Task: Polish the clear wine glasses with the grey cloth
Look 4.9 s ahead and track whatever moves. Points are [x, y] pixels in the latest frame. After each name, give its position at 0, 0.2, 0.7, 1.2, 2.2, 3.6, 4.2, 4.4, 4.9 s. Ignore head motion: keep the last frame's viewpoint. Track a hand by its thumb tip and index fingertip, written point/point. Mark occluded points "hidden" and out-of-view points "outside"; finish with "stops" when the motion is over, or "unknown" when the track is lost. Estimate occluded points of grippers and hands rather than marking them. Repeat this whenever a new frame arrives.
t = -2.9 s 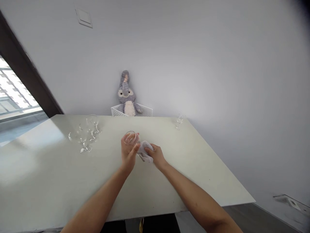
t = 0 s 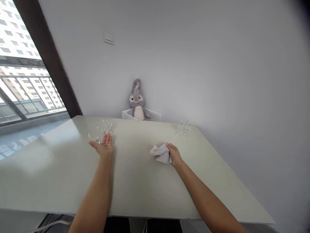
grey cloth: [161, 153] [159, 154] [166, 149] [154, 145] [156, 159] [154, 159] [167, 141] [169, 136] [164, 147]
clear wine glass: [95, 137] [97, 136] [134, 138] [142, 143] [150, 146] [154, 147] [157, 144] [147, 140] [160, 152]
left hand: [90, 140]/[95, 138] [88, 141]/[98, 137] [131, 138]/[130, 137] [144, 143]/[143, 138] [153, 150]/[153, 141] [147, 144]/[148, 139] [151, 150]/[149, 145] [145, 146]/[144, 144] [154, 154]/[153, 152]
right hand: [167, 143]/[167, 148] [166, 144]/[167, 148] [172, 140]/[175, 145] [155, 152]/[156, 150] [155, 150]/[152, 149] [155, 154]/[153, 151] [167, 146]/[162, 145] [162, 149]/[158, 140] [166, 141]/[161, 143]

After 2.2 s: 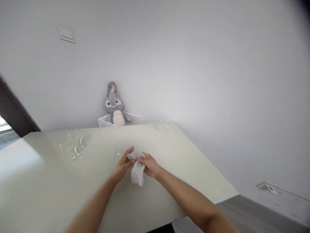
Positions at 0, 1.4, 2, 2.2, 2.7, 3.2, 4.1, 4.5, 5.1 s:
grey cloth: [138, 168] [135, 170] [147, 147] [147, 141] [144, 154] [139, 152] [132, 173] [141, 155] [137, 165]
clear wine glass: [130, 155] [135, 155] [138, 151] [127, 148] [142, 159] [136, 148] [126, 156] [123, 157] [135, 164]
left hand: [134, 159]/[134, 149] [127, 153]/[127, 148] [132, 158]/[131, 153] [126, 155]/[125, 153] [137, 162]/[136, 160] [134, 161]/[137, 158] [130, 154]/[131, 151] [126, 151]/[122, 150] [144, 168]/[134, 154]
right hand: [137, 158]/[133, 158] [137, 162]/[135, 160] [149, 150]/[144, 150] [143, 155]/[139, 147] [147, 146]/[143, 149] [137, 156]/[137, 152] [135, 169]/[135, 170] [140, 158]/[139, 159] [138, 154]/[137, 158]

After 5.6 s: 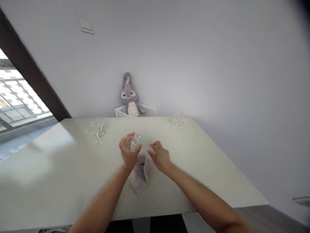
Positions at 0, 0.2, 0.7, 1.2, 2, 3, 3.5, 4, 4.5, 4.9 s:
grey cloth: [140, 173] [140, 173] [140, 173] [140, 173] [140, 173] [158, 158] [153, 157] [154, 152] [143, 165] [147, 158]
clear wine glass: [132, 143] [149, 152] [167, 124] [167, 120] stops
clear wine glass: [93, 133] [93, 133] [93, 133] [93, 133] [93, 133] [127, 132] [143, 143] [141, 151] stops
left hand: [142, 146]/[130, 138] [155, 157]/[145, 142] [151, 150]/[146, 139] [150, 149]/[147, 140] [92, 140]/[95, 138] [122, 130]/[123, 132] [147, 143]/[145, 138] [143, 140]/[147, 142] [142, 143]/[143, 137] [143, 143]/[142, 139]
right hand: [149, 151]/[148, 145] [149, 152]/[148, 150] [165, 131]/[164, 132] [166, 125]/[166, 125] [148, 152]/[148, 149] [166, 140]/[163, 141] [150, 157]/[147, 150] [151, 159]/[145, 156] [144, 162]/[141, 156] [148, 165]/[144, 164]

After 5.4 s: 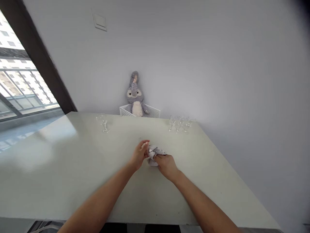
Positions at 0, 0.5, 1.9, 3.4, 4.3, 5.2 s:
grey cloth: [155, 155] [156, 161] [153, 150] [157, 165] [153, 160] [163, 170]
clear wine glass: [148, 150] [149, 148] [153, 151] [149, 145] [145, 146] [157, 148]
left hand: [148, 142]/[150, 142] [149, 146]/[151, 141] [152, 157]/[152, 157] [154, 148]/[153, 142] [154, 150]/[142, 140] [159, 156]/[151, 140]
right hand: [157, 160]/[152, 159] [157, 153]/[155, 153] [156, 159]/[149, 152] [155, 155]/[153, 156] [153, 151]/[150, 152] [155, 153]/[153, 155]

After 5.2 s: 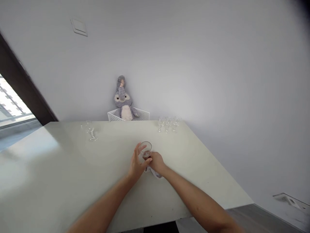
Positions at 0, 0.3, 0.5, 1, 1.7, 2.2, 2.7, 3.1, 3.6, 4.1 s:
grey cloth: [155, 172] [154, 147] [152, 140] [154, 139] [156, 141] [157, 145] [154, 144] [141, 155] [154, 155] [152, 152]
clear wine glass: [146, 150] [152, 128] [151, 124] stops
left hand: [149, 158]/[140, 144] [135, 148]/[130, 142] [134, 146]/[131, 142] [134, 147]/[132, 143] [135, 147]/[132, 143] [135, 148]/[132, 143] [137, 147]/[135, 144] [136, 148]/[133, 142] [91, 139]/[98, 135] [80, 130]/[88, 130]
right hand: [146, 156]/[145, 158] [150, 135]/[151, 137] [151, 130]/[152, 132] [152, 129]/[154, 131] [154, 132]/[156, 133] [152, 137]/[153, 135] [151, 135]/[149, 131] [141, 154]/[139, 150] [154, 146]/[154, 144] [156, 141]/[156, 141]

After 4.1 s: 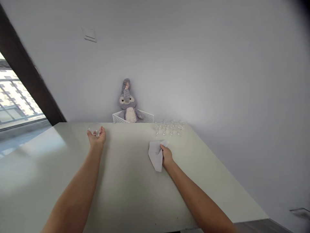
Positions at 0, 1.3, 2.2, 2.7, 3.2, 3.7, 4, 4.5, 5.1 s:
grey cloth: [156, 155] [143, 165] [138, 172] [142, 169] [145, 166] [144, 164] [146, 161] [148, 158] [153, 154]
clear wine glass: [96, 131] [135, 148] [141, 153] [140, 155] [144, 155] [143, 155] [145, 153] [147, 154] [150, 156]
left hand: [87, 132]/[94, 131] [136, 147]/[135, 143] [140, 149]/[143, 144] [142, 150]/[144, 146] [144, 152]/[146, 147] [142, 150]/[145, 146] [144, 153]/[147, 146] [142, 152]/[144, 147] [144, 158]/[143, 154]
right hand: [161, 145]/[160, 144] [143, 161]/[140, 148] [142, 166]/[140, 157] [144, 162]/[143, 160] [146, 159]/[145, 157] [144, 162]/[143, 160] [147, 156]/[146, 156] [147, 157]/[148, 156] [158, 154]/[155, 152]

